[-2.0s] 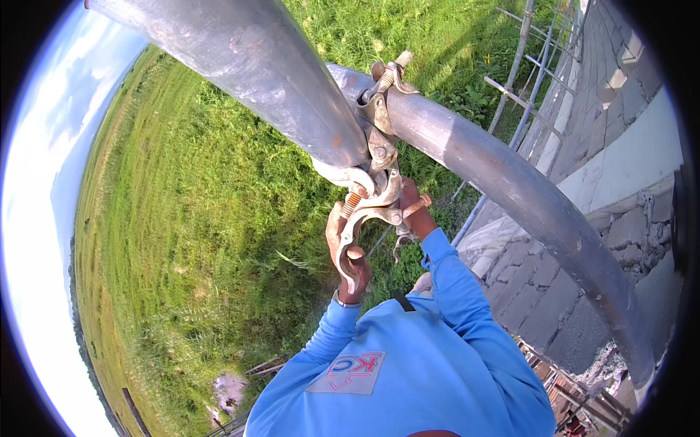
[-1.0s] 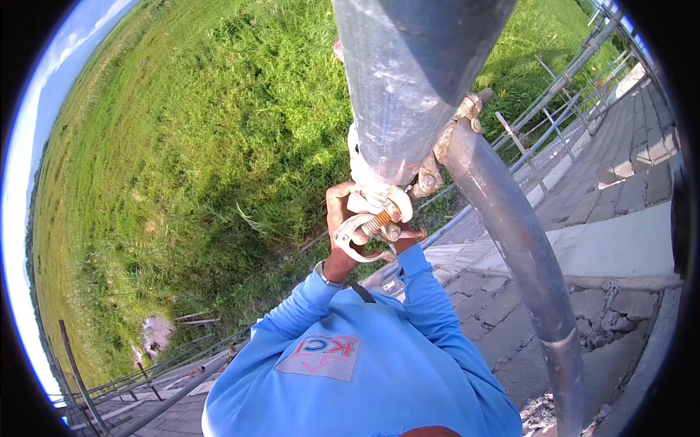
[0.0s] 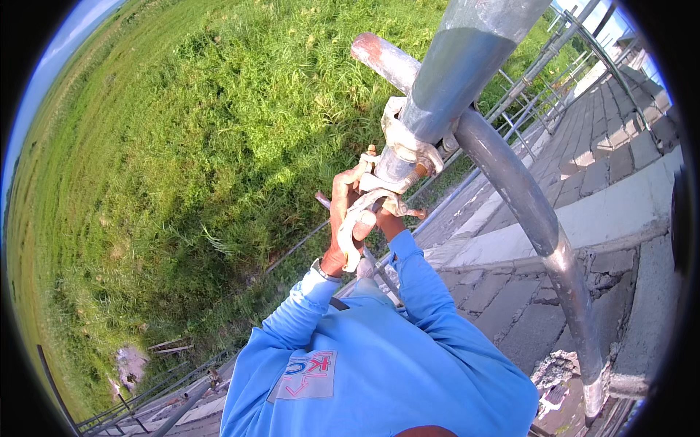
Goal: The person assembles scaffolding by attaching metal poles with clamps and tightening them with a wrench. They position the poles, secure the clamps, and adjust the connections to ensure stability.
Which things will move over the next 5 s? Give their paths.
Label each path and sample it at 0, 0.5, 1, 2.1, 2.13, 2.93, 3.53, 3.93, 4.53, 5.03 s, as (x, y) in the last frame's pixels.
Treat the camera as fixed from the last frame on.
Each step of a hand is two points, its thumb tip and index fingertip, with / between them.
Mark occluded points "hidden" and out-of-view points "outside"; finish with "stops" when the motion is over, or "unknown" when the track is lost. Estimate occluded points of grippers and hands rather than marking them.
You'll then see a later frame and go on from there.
dark offset ring wrench: hidden hidden hidden hidden hidden hidden hidden hidden (374, 136) (391, 137)
left hand: (373, 217)/(360, 166) (329, 219)/(333, 183) (345, 216)/(341, 173) (366, 214)/(360, 170) (366, 214)/(359, 170) (368, 216)/(360, 172) (369, 213)/(361, 170) stops
right hand: (373, 184)/(364, 181) (371, 181)/(363, 175) (410, 179)/(400, 167) (416, 186)/(411, 170) (417, 185)/(411, 170) (451, 143)/(449, 125) (442, 173)/(439, 157) (384, 176)/(377, 164) (404, 149)/(399, 130) (453, 134)/(457, 115)

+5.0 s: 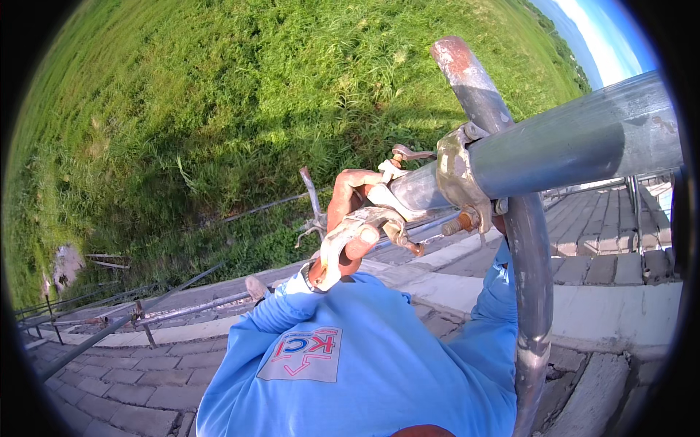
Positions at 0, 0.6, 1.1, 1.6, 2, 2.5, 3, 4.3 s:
metal swivel scaffold clamp: (380, 209) (379, 208) (376, 204) (383, 204) (371, 192) (363, 193) (377, 195) (378, 195)
dark offset ring wrench: (418, 154) (421, 153) (424, 152) (406, 250) (406, 267) (442, 196) hidden hidden
left hand: (376, 234)/(377, 175) (374, 233)/(376, 180) (368, 224)/(378, 179) (363, 220)/(374, 179) (343, 179)/(372, 167) (328, 175)/(358, 166) (344, 180)/(375, 169) (353, 181)/(384, 174)
right hand: (482, 182)/(494, 165) (406, 210)/(411, 194) (391, 156)/(387, 147) (431, 199)/(427, 192) (429, 201)/(420, 199) (443, 210)/(443, 203) (443, 217)/(440, 225) (398, 210)/(401, 202)

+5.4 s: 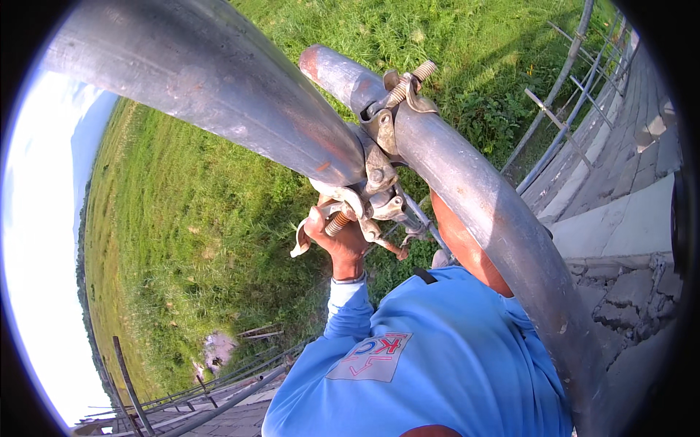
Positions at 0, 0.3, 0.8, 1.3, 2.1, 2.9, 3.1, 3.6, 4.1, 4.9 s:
metal swivel scaffold clamp: (361, 216) (361, 216) (362, 217) (362, 218) (363, 214) (363, 218) (367, 217) (360, 209) (367, 204) (362, 203)
dark offset ring wrench: hidden hidden (409, 195) (418, 185) (410, 182) (412, 176) (416, 176) (447, 192) (447, 173) (445, 144)
left hand: (306, 216)/(328, 189) (307, 224)/(325, 192) (312, 222)/(322, 197) (307, 212)/(332, 183) (310, 215)/(326, 192) (297, 211)/(320, 190) (298, 210)/(324, 191) (313, 208)/(354, 182) (318, 205)/(361, 180) (312, 232)/(354, 172)
right hand: (434, 204)/(430, 182) (422, 200)/(420, 179) (407, 202)/(406, 183) (420, 201)/(419, 183) (418, 195)/(417, 179) (427, 202)/(426, 191) (436, 199)/(432, 192) (433, 184)/(433, 178) (434, 190)/(434, 173) (461, 188)/(460, 183)

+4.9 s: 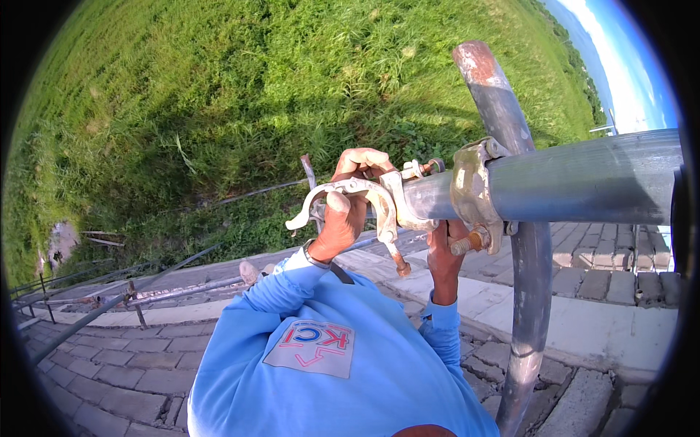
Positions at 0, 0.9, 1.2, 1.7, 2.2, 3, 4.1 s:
dark offset ring wrench: (443, 180) (419, 211) (429, 212) (444, 211) (407, 260) (364, 148) (322, 161)
left hand: (325, 199)/(383, 157) (363, 188)/(364, 168) (366, 192)/(362, 163) (372, 194)/(378, 172) (377, 193)/(387, 177) (387, 184)/(386, 181) (404, 202)/(382, 182)
right hand: (432, 222)/(432, 216) (408, 200)/(408, 185) (419, 209)/(417, 202) (437, 211)/(437, 206) (413, 206)/(411, 209) (374, 159)/(359, 154) (333, 163)/(322, 174)

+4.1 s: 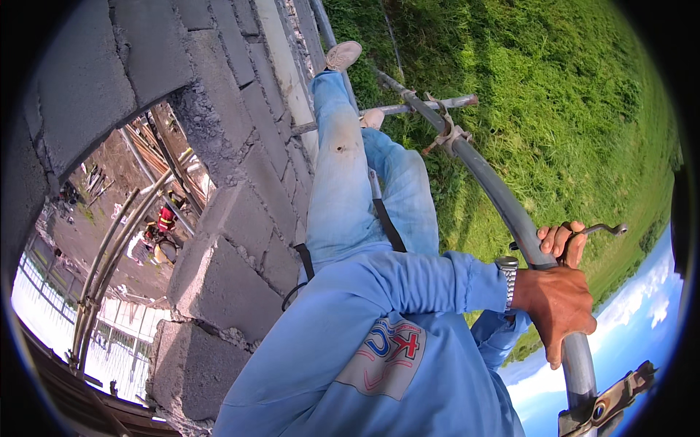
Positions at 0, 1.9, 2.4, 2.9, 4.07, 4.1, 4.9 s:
dark offset ring wrench: (591, 229) hidden hidden (468, 166) (456, 163) (455, 163) (479, 127)
left hand: (546, 359)/(565, 326) (458, 124)/(460, 127) (457, 115)/(467, 122) (455, 116)/(462, 125) (455, 125)/(461, 133) stops

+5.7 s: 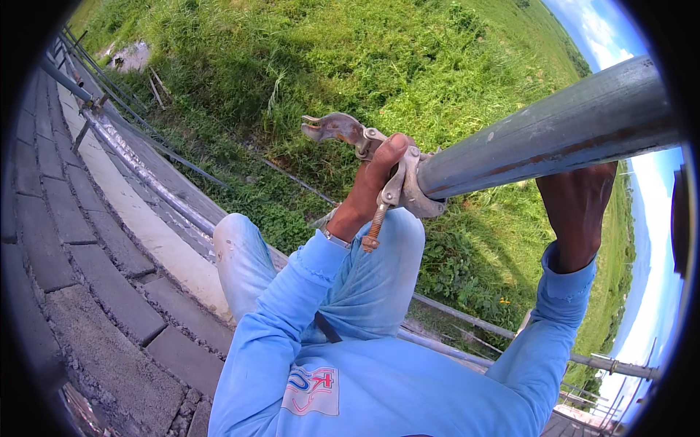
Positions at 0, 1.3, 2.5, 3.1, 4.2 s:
dark offset ring wrench: hidden (501, 211) hidden hidden (424, 221)
metal swivel scaffold clamp: (394, 164) (394, 156) (385, 151) stops
left hand: (395, 134)/(420, 157) (403, 123)/(420, 147) (391, 121)/(426, 137) (390, 119)/(426, 134) (399, 122)/(431, 140)
right hand: (546, 141)/(536, 125) (522, 244)/(530, 245) (472, 93)/(479, 90) (405, 160)/(408, 157) (417, 242)/(392, 252)

